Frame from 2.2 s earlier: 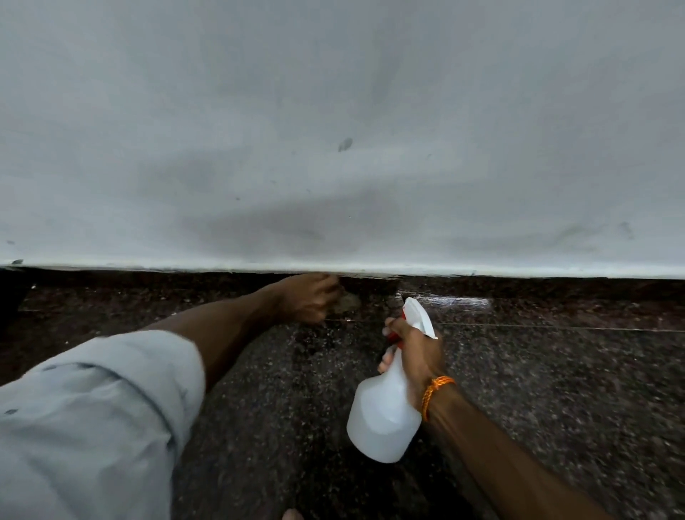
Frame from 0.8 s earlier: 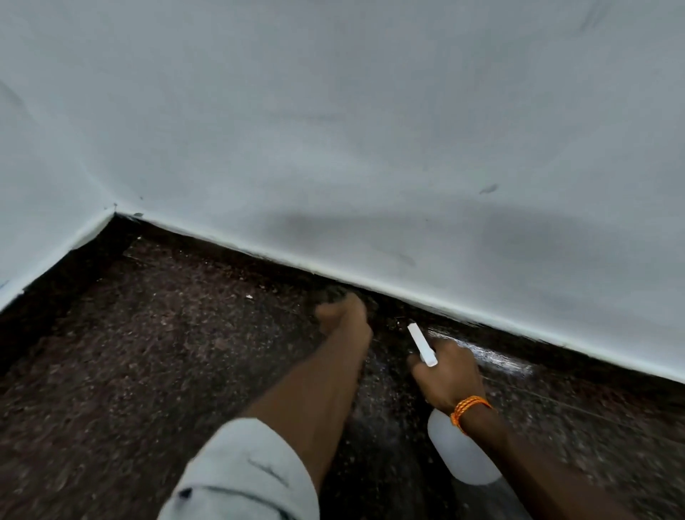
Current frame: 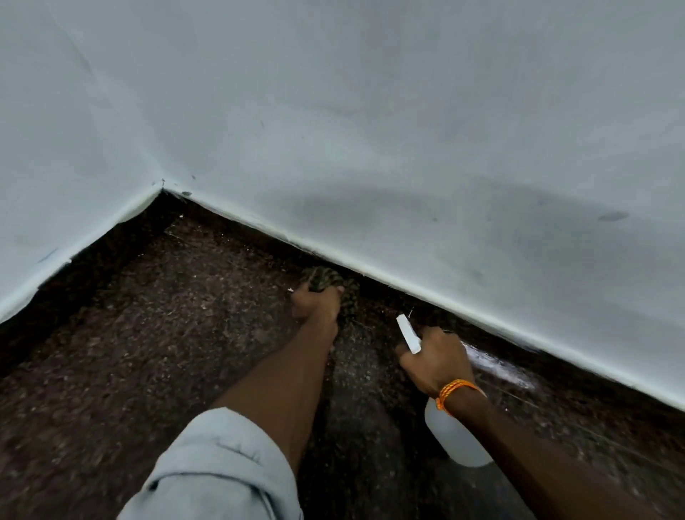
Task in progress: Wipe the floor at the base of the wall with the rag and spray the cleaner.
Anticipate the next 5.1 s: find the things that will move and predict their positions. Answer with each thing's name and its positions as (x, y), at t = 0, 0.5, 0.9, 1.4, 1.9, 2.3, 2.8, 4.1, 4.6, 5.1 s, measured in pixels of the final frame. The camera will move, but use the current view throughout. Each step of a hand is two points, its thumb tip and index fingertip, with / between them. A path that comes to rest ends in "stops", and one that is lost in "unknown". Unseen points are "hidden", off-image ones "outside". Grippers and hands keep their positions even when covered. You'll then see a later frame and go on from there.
green checked rag: (329, 282) (325, 275) (295, 255) (297, 273) (280, 251) (258, 246) (242, 260) (203, 239) (221, 233) (215, 227)
white spray bottle: (444, 410) (434, 401) (415, 389) (396, 387) (383, 379) (346, 351) (318, 323) (271, 289) (255, 286) (255, 280)
left hand: (341, 287)/(325, 283) (331, 275)/(319, 281) (300, 258)/(294, 257) (311, 275)/(298, 269) (285, 256)/(277, 256) (261, 249)/(256, 250) (246, 256)/(237, 264) (210, 241)/(202, 242) (225, 236)/(229, 236) (222, 228)/(217, 230)
right hand: (403, 342)/(418, 349) (396, 338)/(408, 346) (374, 327)/(391, 337) (357, 329)/(374, 340) (349, 322)/(364, 337) (310, 303)/(325, 313) (276, 271)/(294, 283) (234, 252)/(252, 264) (221, 250)/(238, 260) (228, 243)/(240, 249)

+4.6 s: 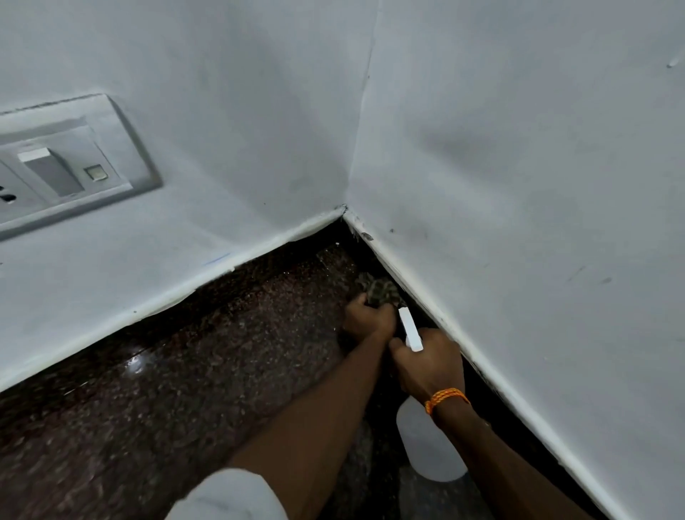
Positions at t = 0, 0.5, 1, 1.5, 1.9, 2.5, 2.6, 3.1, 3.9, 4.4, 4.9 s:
green checked rag: (379, 293) (375, 283) (336, 256) (334, 257) (325, 260) (226, 314) (238, 300) (253, 305) (175, 340) (208, 319) (183, 342)
white spray bottle: (424, 415) (426, 405) (394, 374) (390, 387) (370, 378) (319, 419) (320, 424) (325, 407) (304, 413) (257, 445) (250, 446)
left hand: (385, 301)/(384, 298) (384, 289)/(374, 285) (310, 261)/(294, 266) (302, 267)/(288, 267) (297, 272)/(276, 274) (199, 312)/(197, 302) (202, 305)/(197, 295) (211, 324)/(193, 324) (111, 350)/(107, 350) (153, 342)/(147, 339) (128, 353)/(109, 366)
right hand: (396, 341)/(408, 360) (403, 331)/(419, 353) (368, 302)/(385, 325) (371, 318)/(378, 341) (354, 307)/(360, 326) (302, 333)/(303, 349) (300, 340)/(304, 353) (310, 332)/(315, 350) (278, 336)/(288, 348) (229, 363)/(252, 333) (231, 359)/(244, 366)

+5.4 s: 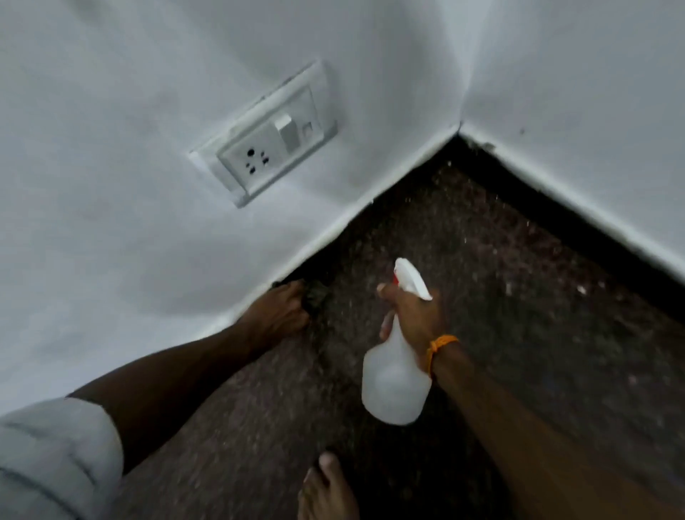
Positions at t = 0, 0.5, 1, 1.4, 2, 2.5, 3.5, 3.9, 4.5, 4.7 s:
green checked rag: (311, 295) (307, 300) (312, 298) (318, 288) (269, 340) (286, 322) (185, 387) (193, 379) (206, 379) (212, 370)
white spray bottle: (397, 357) (364, 410) (368, 405) (364, 416) (330, 434) (335, 437) (265, 479) (256, 488) (259, 503) (250, 495)
left hand: (282, 313)/(274, 320) (283, 318)/(283, 310) (283, 314)/(280, 311) (290, 309)/(286, 309) (246, 342)/(250, 330) (251, 328)/(244, 327) (148, 422)/(148, 414) (165, 410)/(169, 390) (203, 411)/(208, 384) (198, 398)/(205, 376)
right hand: (378, 288)/(384, 291) (346, 343)/(349, 332) (343, 341)/(345, 337) (341, 350)/(344, 342) (304, 368)/(304, 378) (310, 369)/(309, 368) (212, 427)/(211, 411) (218, 428)/(224, 438) (229, 432)/(230, 443) (219, 429)/(222, 439)

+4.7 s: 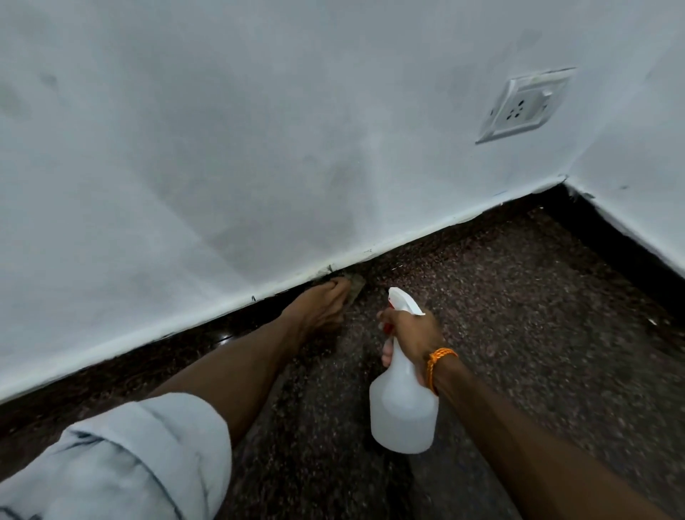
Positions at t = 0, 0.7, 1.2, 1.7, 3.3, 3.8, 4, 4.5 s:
green checked rag: (350, 286) (280, 321) (324, 299) (324, 302) (208, 348) outside outside (139, 365)
white spray bottle: (402, 386) (355, 414) (374, 418) (367, 414) (255, 465) (205, 493) (191, 498) (218, 474)
left hand: (335, 305)/(332, 294) (242, 338)/(244, 321) (301, 315)/(300, 305) (295, 312)/(291, 302) (158, 370)/(138, 383) outside outside (122, 368)/(128, 382)
right hand: (383, 318)/(380, 331) (327, 345)/(326, 362) (349, 347)/(351, 358) (347, 349)/(350, 346) (233, 391)/(233, 403) (146, 428)/(159, 447) (112, 446)/(146, 455) (171, 407)/(185, 429)

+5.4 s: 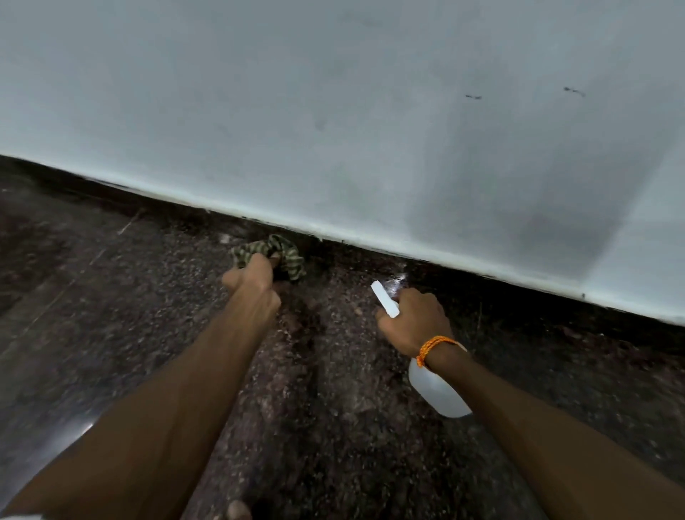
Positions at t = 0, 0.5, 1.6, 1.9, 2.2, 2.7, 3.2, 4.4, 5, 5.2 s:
green checked rag: (273, 253) (377, 270) (252, 255) (264, 246) (312, 255) (265, 240) (273, 244) (238, 235) (182, 220) (163, 215)
white spray bottle: (428, 369) (444, 374) (372, 342) (362, 319) (377, 305) (354, 301) (352, 313) (294, 286) (260, 273) (238, 285)
left hand: (273, 261)/(260, 264) (381, 276)/(372, 275) (249, 251)/(237, 263) (262, 246)/(255, 256) (305, 251)/(305, 261) (260, 240)/(252, 245) (268, 241)/(262, 246) (236, 234)/(235, 242) unknown
right hand: (378, 310)/(396, 319) (404, 307)/(421, 319) (323, 288)/(344, 300) (308, 280)/(330, 282) (320, 287)/(338, 281) (304, 274)/(323, 265) (302, 280)/(324, 273) (255, 260)/(271, 251) (234, 238)/(253, 241) (206, 247)/(225, 245)

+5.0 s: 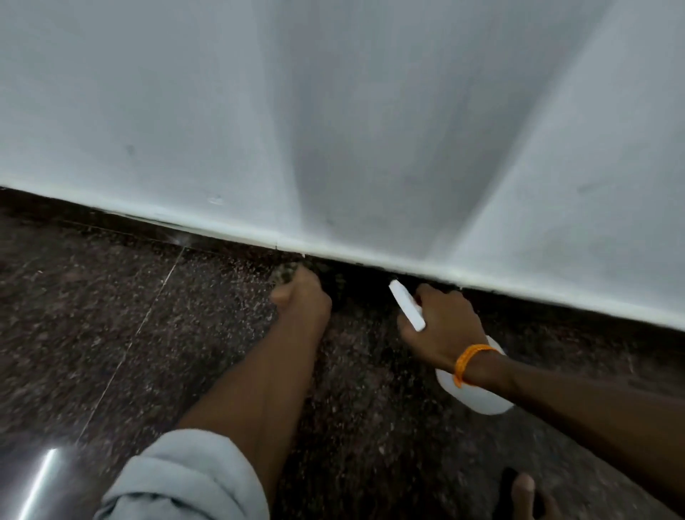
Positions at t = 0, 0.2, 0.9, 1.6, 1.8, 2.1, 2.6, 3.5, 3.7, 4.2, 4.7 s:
green checked rag: (262, 266) (236, 262) (301, 273) (244, 270) (174, 311) (238, 268) (247, 262) (158, 240) (165, 241) (116, 233) (18, 262)
white spray bottle: (458, 365) (406, 371) (390, 369) (361, 345) (339, 329) (339, 338) (338, 332) (260, 305) (246, 293) (207, 295) (191, 266)
right hand: (400, 313)/(421, 313) (346, 320)/(368, 314) (331, 321)/(353, 317) (297, 308)/(319, 304) (272, 301)/(295, 296) (271, 294)/(297, 301) (279, 293)/(301, 297) (205, 276)/(227, 275) (198, 270)/(217, 268) (155, 268)/(174, 269) (113, 236)/(151, 245)

